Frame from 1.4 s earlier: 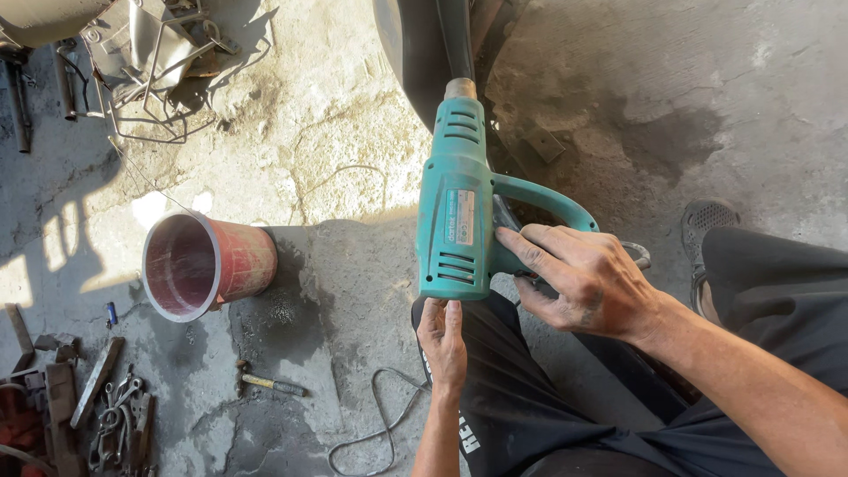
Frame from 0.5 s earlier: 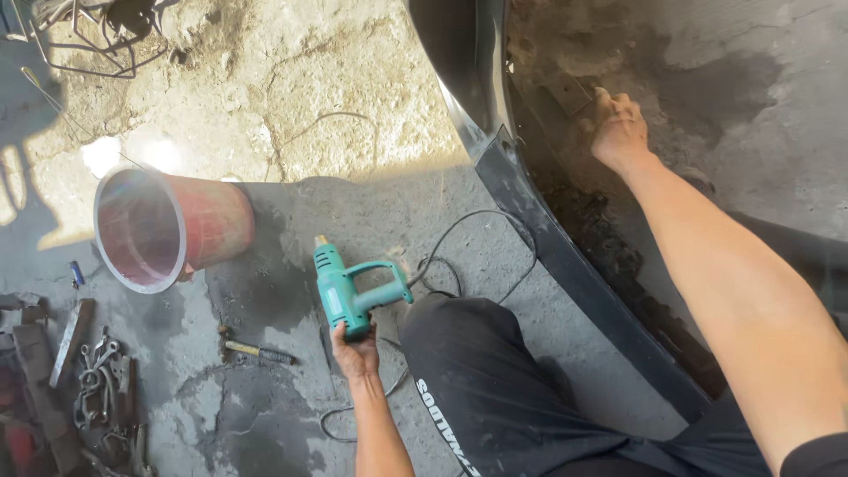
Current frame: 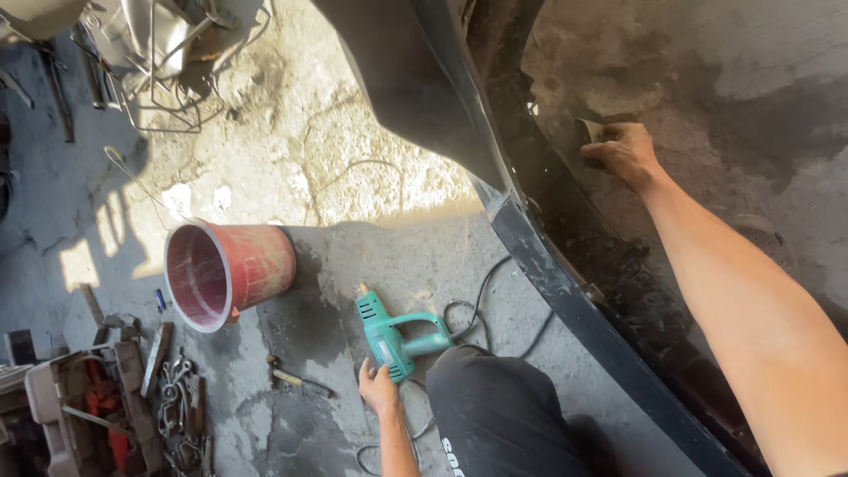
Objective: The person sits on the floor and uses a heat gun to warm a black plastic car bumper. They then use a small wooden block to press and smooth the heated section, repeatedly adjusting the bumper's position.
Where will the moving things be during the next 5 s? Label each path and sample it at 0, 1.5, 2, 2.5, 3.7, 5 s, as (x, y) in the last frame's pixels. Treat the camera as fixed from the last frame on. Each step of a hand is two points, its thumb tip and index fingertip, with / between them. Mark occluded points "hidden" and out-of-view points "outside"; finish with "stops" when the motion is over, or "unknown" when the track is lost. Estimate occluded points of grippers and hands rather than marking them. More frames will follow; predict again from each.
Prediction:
teal heat gun: (387, 339) (431, 347) stops
small wooden block: (592, 136) (510, 68) (507, 70) (510, 67) (505, 81) (497, 86)
black plastic car bumper: (510, 205) (535, 200) (537, 199) (530, 202) stops
left hand: (389, 353)/(368, 341) (381, 89)/(327, 51) (385, 85)/(324, 50) (447, 106)/(333, 45) (427, 104)/(330, 43) (404, 128)/(332, 59)
right hand: (577, 143)/(587, 120) (482, 100)/(469, 51) (480, 103)/(466, 56) (481, 100)/(472, 52) (483, 112)/(472, 64) (476, 114)/(463, 67)

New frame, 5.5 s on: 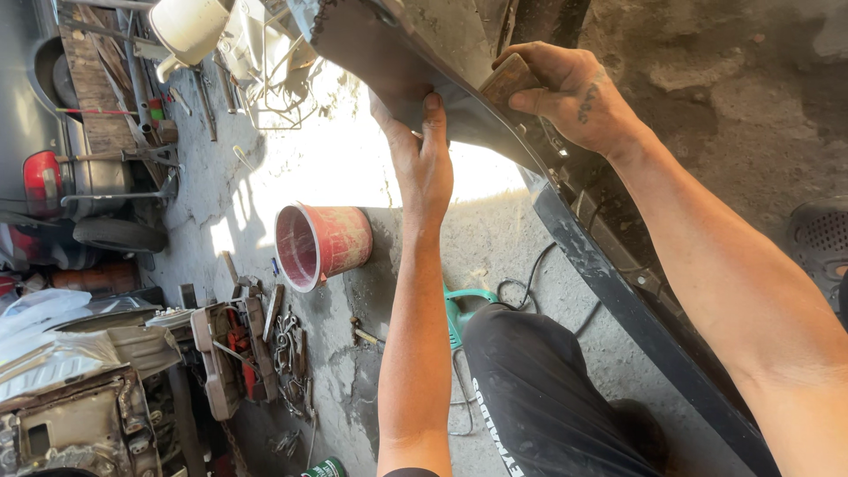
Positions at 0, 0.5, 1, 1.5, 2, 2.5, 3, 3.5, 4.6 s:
small wooden block: (506, 83) (504, 77) (506, 78) (514, 89) (501, 70) (516, 83) (538, 25) (501, 73) (599, 24)
left hand: (433, 98)/(384, 71) (433, 93)/(388, 72) (435, 91)/(391, 72) (435, 93)/(390, 71) (435, 93)/(391, 73) (433, 89)/(393, 70) (420, 94)/(385, 67) (423, 84)/(367, 59) (461, 140)/(427, 107)
right hand: (511, 103)/(496, 61) (508, 100)/(493, 61) (510, 102)/(500, 61) (518, 113)/(511, 77) (510, 94)/(499, 53) (522, 101)/(514, 67) (536, 49)/(529, 4) (503, 88)/(489, 49) outside

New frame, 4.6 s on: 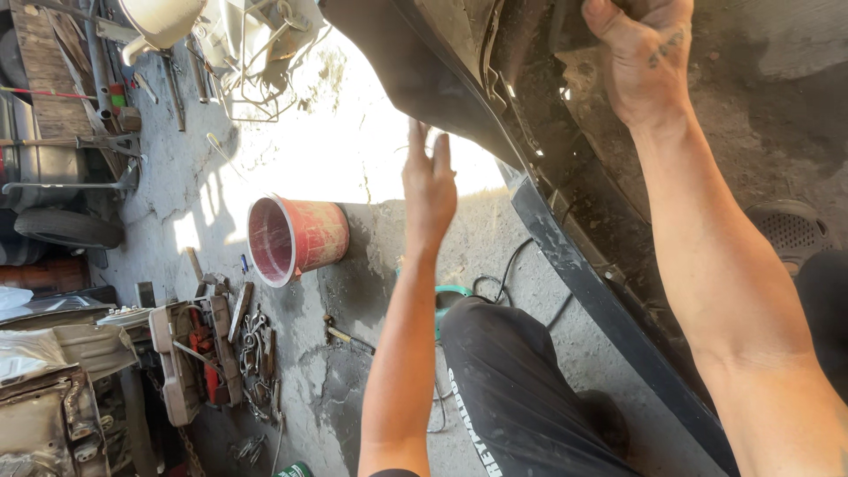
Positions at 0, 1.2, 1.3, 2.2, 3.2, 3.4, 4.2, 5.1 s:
small wooden block: (578, 23) (622, 152) (624, 152) (648, 151) stops
black plastic car bumper: (527, 188) (537, 195) (537, 193) (520, 195) (525, 192) (534, 188) (534, 190) (539, 172)
left hand: (443, 133)/(411, 100) (529, 182)/(514, 151) (524, 178)/(512, 150) (425, 45)/(377, 14) (471, 272)/(464, 263) (497, 253)/(486, 239) (482, 214)/(477, 199) (386, 33)/outside
right hand: (581, 1)/outside (615, 141)/(627, 114) (600, 129)/(609, 104) (518, 138)/(540, 156) (543, 130)/(533, 107) (542, 125)/(543, 120) (545, 110)/(524, 88) (471, 92)/(465, 51)

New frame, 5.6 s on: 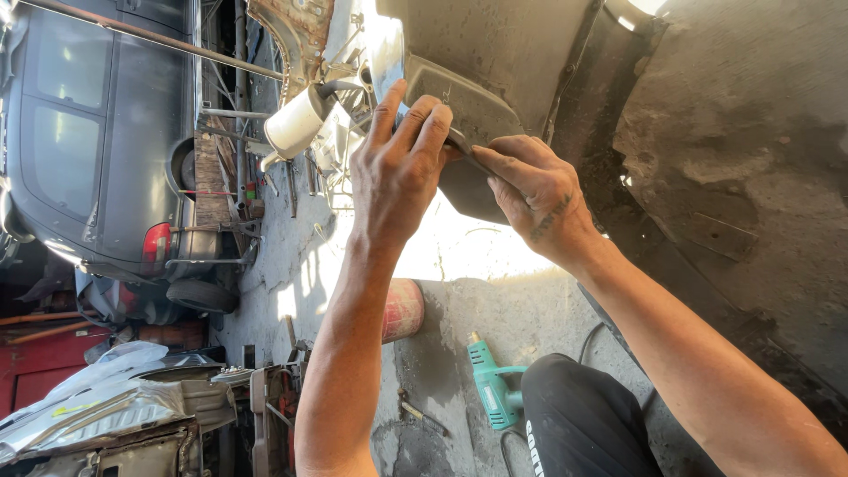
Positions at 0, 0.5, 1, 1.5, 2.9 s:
black plastic car bumper: (594, 238) (585, 229) (588, 225) (550, 260) (534, 274)
left hand: (455, 149)/(445, 107) (435, 144)/(386, 89) (443, 147)/(393, 90) (458, 133)/(399, 84) (488, 128)/(409, 85)
right hand: (489, 178)/(474, 150) (478, 164)/(461, 133) (488, 164)/(466, 131) (510, 164)/(477, 133) (531, 145)/(492, 81)

